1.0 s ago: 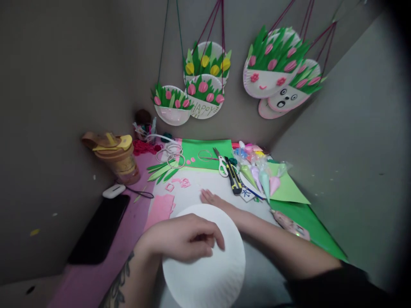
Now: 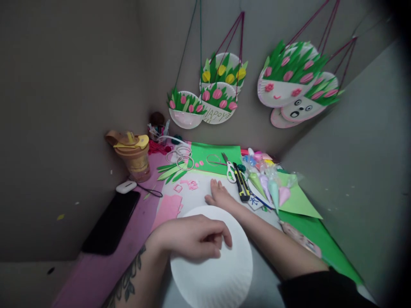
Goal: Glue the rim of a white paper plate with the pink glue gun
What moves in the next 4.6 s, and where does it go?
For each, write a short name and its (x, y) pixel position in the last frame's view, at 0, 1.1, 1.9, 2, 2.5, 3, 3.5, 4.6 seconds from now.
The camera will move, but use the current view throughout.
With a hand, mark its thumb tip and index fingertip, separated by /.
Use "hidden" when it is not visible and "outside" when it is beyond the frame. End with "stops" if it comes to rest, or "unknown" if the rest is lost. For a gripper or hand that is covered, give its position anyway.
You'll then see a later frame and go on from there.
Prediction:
white paper plate: (211, 258) (216, 264) (216, 261) (216, 262) (212, 256) (212, 221) (225, 216) (216, 208)
left hand: (216, 254)/(231, 251) (222, 262)/(235, 259) (223, 258)/(235, 256) (223, 257)/(234, 256) (218, 253)/(230, 251) (222, 221)/(227, 221) (223, 216)/(225, 210) (192, 194)/(194, 193)
right hand: (204, 197)/(207, 179) (198, 183)/(201, 181) (201, 191)/(199, 193) (202, 191)/(200, 194) (195, 178)/(194, 181) (262, 188)/(261, 187) (285, 204)/(277, 207) (218, 212)/(213, 204)

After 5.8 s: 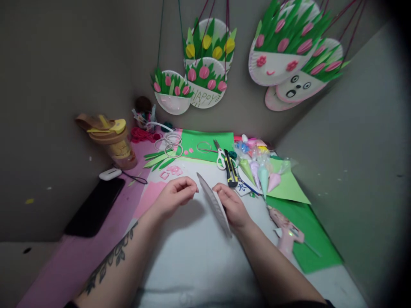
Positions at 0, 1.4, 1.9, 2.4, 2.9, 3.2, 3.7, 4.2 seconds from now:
white paper plate: (214, 204) (207, 191) (208, 197) (205, 203) stops
bunch of green paper leaves: (160, 160) (160, 160) (160, 160) (160, 160) (165, 156) (165, 155) (163, 150) (162, 155)
left hand: (198, 188)/(194, 193) (187, 177)/(184, 182) (173, 170)/(171, 176) (156, 171)/(155, 166) (166, 163)/(159, 155) (163, 160)/(160, 159) (165, 157)/(157, 148) (158, 150)/(156, 149)
right hand: (218, 189)/(215, 200) (234, 181)/(232, 172) (225, 183)/(224, 186) (221, 186)/(217, 181) (221, 186)/(218, 182) (223, 186)/(220, 183) (227, 188)/(223, 187) (227, 188)/(222, 189)

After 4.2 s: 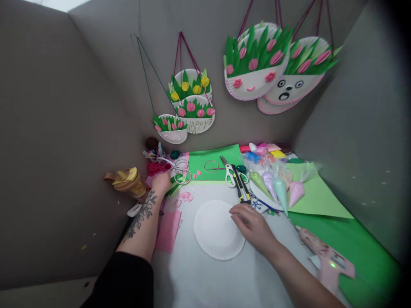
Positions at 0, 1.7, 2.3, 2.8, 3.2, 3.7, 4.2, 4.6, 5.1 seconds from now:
bunch of green paper leaves: (175, 183) (176, 178) (184, 174) (182, 170) (185, 166) (193, 168) (195, 161) (188, 174) (179, 169)
coiled white cable: (182, 173) (182, 170) (191, 185) stops
left hand: (170, 180)/(169, 178) (173, 186)/(171, 182) (178, 177)/(176, 170) (176, 172)/(173, 168) (182, 170)/(180, 167) (187, 173)/(189, 167) (193, 165)/(193, 161) (185, 182)/(181, 180) (185, 174)/(184, 175)
right hand: (234, 214)/(230, 215) (233, 218)/(229, 221) (233, 217)/(230, 220) (232, 217)/(229, 221) (232, 217)/(228, 221) (230, 218)/(227, 222) stops

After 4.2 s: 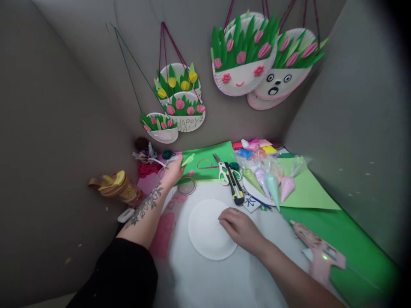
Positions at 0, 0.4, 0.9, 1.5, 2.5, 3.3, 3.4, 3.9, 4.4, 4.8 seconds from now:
bunch of green paper leaves: (187, 162) (180, 175) (171, 170) (157, 182) (180, 178) (175, 172) (182, 177) (195, 219) (205, 218) (189, 186)
coiled white cable: (187, 185) (187, 185) (187, 185) (187, 185) (186, 183) (172, 167) stops
left hand: (185, 165)/(185, 162) (177, 183)/(174, 182) (177, 175)/(176, 176) (163, 178)/(161, 176) (179, 182)/(176, 177) (174, 176)/(172, 175) (180, 182)/(178, 181) (204, 219)/(206, 224) (208, 234)/(212, 244) (215, 233)/(219, 244)
right hand: (223, 220)/(219, 224) (222, 221)/(219, 226) (223, 221)/(220, 226) (222, 222)/(219, 227) (222, 223)/(219, 227) (221, 223)/(219, 228) (222, 223)/(219, 228) (220, 218)/(217, 205) (203, 211)/(205, 210) (192, 178)/(198, 174)

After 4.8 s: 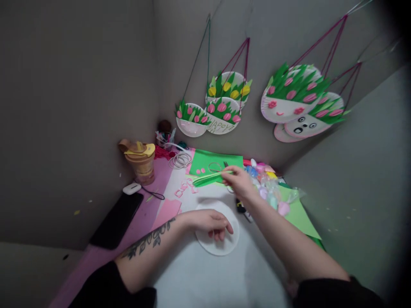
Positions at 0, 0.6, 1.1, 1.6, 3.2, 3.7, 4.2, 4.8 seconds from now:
bunch of green paper leaves: (208, 179) (174, 174) stops
pink glue gun: (311, 265) (311, 265) (311, 265) (311, 265) (311, 265) (308, 264) (287, 243) (227, 217)
left hand: (232, 225)/(230, 237) (229, 256)/(229, 255) (231, 264)/(232, 259) (227, 255)/(229, 248) unknown
right hand: (219, 172)/(224, 171) (184, 174)/(184, 172) (191, 188)/(189, 188) (206, 165)/(205, 169) (248, 178)/(250, 182) (302, 280)/(290, 277) (275, 261)/(257, 250) (236, 268)/(229, 251)

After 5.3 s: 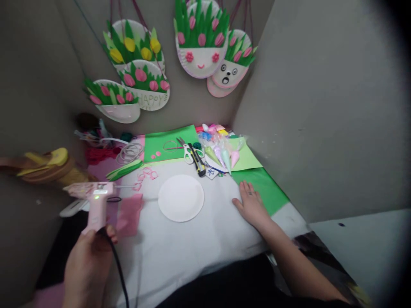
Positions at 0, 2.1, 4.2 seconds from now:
pink glue gun: (95, 193) (109, 182) (112, 174)
pink paper piece: (128, 216) (189, 200) (158, 174)
left hand: (97, 225)/(102, 228) (110, 185)/(109, 182) (147, 185)/(148, 183)
right hand: (236, 198)/(242, 185) (196, 194)/(196, 199) (193, 133)/(194, 130)

